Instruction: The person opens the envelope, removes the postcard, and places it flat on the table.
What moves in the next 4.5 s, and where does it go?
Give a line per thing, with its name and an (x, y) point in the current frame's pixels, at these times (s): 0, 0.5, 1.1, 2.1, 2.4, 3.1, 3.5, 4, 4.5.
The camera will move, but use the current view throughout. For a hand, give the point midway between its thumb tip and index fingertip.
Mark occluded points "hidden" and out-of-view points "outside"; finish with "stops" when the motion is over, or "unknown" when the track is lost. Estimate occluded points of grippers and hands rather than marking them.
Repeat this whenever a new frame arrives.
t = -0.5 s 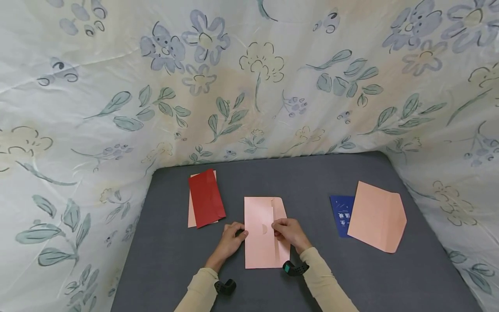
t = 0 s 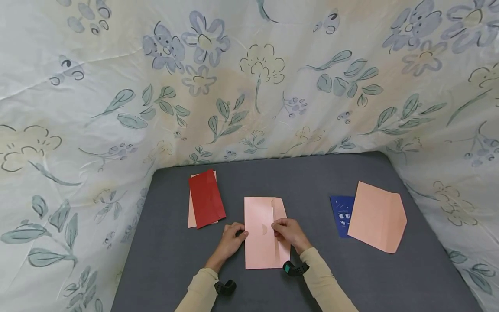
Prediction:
right hand: (273, 228) (273, 228) (274, 229) (277, 225) (278, 225) (280, 225) (282, 225) stops

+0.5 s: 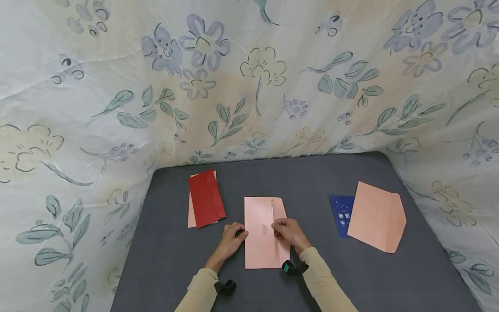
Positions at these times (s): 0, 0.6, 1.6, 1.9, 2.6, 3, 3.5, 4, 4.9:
right hand: (274, 228) (274, 229) (277, 226) (278, 225) (280, 226) (282, 225) (284, 224) (285, 224) (289, 223)

